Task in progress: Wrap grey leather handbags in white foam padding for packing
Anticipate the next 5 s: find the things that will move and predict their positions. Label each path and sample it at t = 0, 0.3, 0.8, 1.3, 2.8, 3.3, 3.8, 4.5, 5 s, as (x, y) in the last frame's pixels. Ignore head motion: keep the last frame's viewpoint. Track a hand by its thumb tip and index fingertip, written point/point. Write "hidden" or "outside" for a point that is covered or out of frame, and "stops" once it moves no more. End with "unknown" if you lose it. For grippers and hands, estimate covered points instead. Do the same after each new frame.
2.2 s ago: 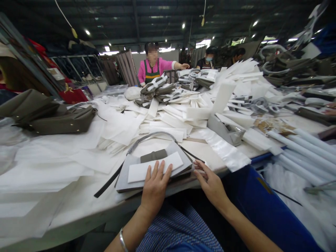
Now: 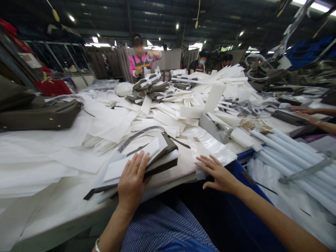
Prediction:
grey handbag with white foam padding: (139, 162) (140, 160) (140, 160) (138, 160) (139, 159) (142, 163) (143, 163) (144, 167) (147, 166)
clear plastic strip: (200, 160) (199, 158) (197, 161) (181, 164) hidden hidden (174, 185) stops
left hand: (149, 170)/(148, 155) (149, 170)/(149, 155) (149, 171)/(148, 154) (147, 168)/(146, 152) (148, 171)/(146, 155) (150, 174)/(152, 160) (152, 176)/(156, 163) (160, 178)/(165, 166) (162, 179)/(165, 167)
right hand: (203, 182)/(196, 164) (208, 168)/(201, 168) (209, 163)/(206, 163) (182, 180)/(175, 174) unknown

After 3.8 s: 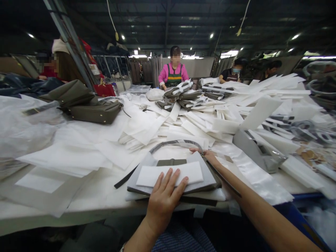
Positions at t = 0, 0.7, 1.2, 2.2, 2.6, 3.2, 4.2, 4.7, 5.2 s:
clear plastic strip: (200, 209) (202, 211) (202, 211) (192, 149) (197, 182) (195, 179) (198, 190) (200, 215) (205, 215)
left hand: (180, 192)/(186, 180) (186, 196)/(193, 183) (189, 198)/(193, 185) (189, 195)/(192, 183) (185, 194)/(193, 181) (190, 198)/(200, 185) (196, 195)/(203, 186) stops
right hand: (193, 152)/(191, 149) (202, 196)/(191, 181) (184, 143)/(183, 137) (197, 135)/(198, 135) (211, 199)/(202, 197) (203, 193)/(198, 178) (221, 215)/(208, 208) (218, 232)/(205, 226) (221, 217)/(208, 216)

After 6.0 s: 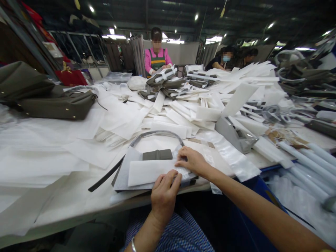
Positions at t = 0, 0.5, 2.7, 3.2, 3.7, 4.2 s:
right hand: (176, 164)/(179, 162) (181, 155)/(181, 154) (246, 121)/(245, 126) (276, 144)/(269, 148) (270, 153)/(268, 154) (233, 170)/(230, 169)

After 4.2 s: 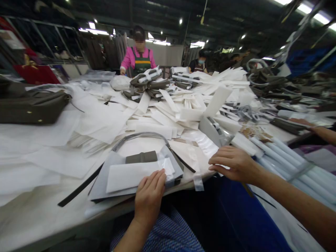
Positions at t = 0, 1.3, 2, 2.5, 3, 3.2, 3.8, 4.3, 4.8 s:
grey handbag with white foam padding: (138, 175) (136, 173) (135, 176) (138, 169) (136, 172) (143, 168) (144, 168) (139, 164) (136, 158)
clear plastic strip: (167, 169) (153, 168) (164, 165) (174, 169) (162, 179) (168, 172) (144, 151) stops
left hand: (162, 182)/(166, 175) (163, 183)/(166, 177) (161, 184)/(166, 176) (160, 184)/(171, 177) (156, 191)/(163, 179) (131, 194)/(142, 174) (124, 193)/(136, 179) (131, 192)/(129, 175) (116, 189)/(112, 175)
right hand: (211, 167)/(209, 166) (158, 164)/(161, 156) (158, 167)/(157, 156) (158, 158)/(158, 157) (171, 185)/(161, 171) (178, 176)/(164, 165) (164, 194)/(164, 187) (164, 180)/(166, 173) (173, 175)/(169, 163)

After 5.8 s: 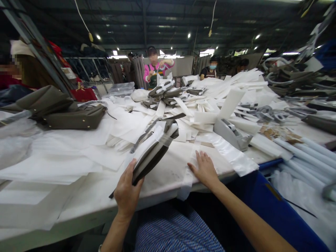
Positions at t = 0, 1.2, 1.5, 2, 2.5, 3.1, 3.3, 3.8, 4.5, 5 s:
grey handbag with white foam padding: (153, 149) (163, 146) (175, 168) (172, 170) (171, 169) (177, 168) stops
clear plastic strip: (188, 179) (161, 189) (156, 171) (152, 154) (148, 148) (143, 173) (151, 192) (149, 193) (156, 181) (159, 187)
left hand: (140, 174)/(133, 160) (146, 173)/(144, 160) (162, 190)/(170, 180) (162, 190)/(170, 180) (163, 190)/(170, 179) (165, 190)/(168, 180) (162, 191)/(164, 180) (157, 191)/(160, 179) (162, 191)/(164, 179) (164, 193)/(164, 177)
right hand: (189, 162)/(196, 151) (169, 185)/(160, 178) (178, 170)/(170, 167) (151, 150)/(155, 151) (146, 136)/(148, 138) (160, 183)/(154, 184) (164, 191)/(155, 192) (166, 210)/(159, 205) (152, 160)/(154, 162) (176, 210)/(164, 211)

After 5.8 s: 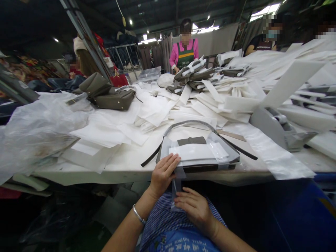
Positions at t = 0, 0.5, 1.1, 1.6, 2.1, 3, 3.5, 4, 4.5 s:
grey handbag with white foam padding: (196, 151) (196, 152) (195, 152) (194, 152) (194, 152) (196, 153) (196, 152) (192, 151) (188, 149)
clear plastic strip: (177, 182) (179, 190) (178, 166) (174, 169) (173, 176) (176, 180) (175, 186) (176, 164) (172, 161)
left hand: (177, 170)/(180, 158) (178, 171)/(181, 160) (181, 175)/(180, 159) (172, 167)/(178, 157) (173, 179)/(179, 159) (174, 169)/(180, 159) (173, 168)/(180, 160) (172, 167)/(177, 161) (170, 166)/(173, 162)
right hand: (182, 207)/(173, 207) (188, 214)/(180, 215) (184, 171)/(177, 170) (181, 179)/(175, 180) (182, 179)/(176, 176) (182, 183)/(176, 183) (184, 195)/(176, 195) (180, 163)/(177, 164) (176, 161)/(173, 161)

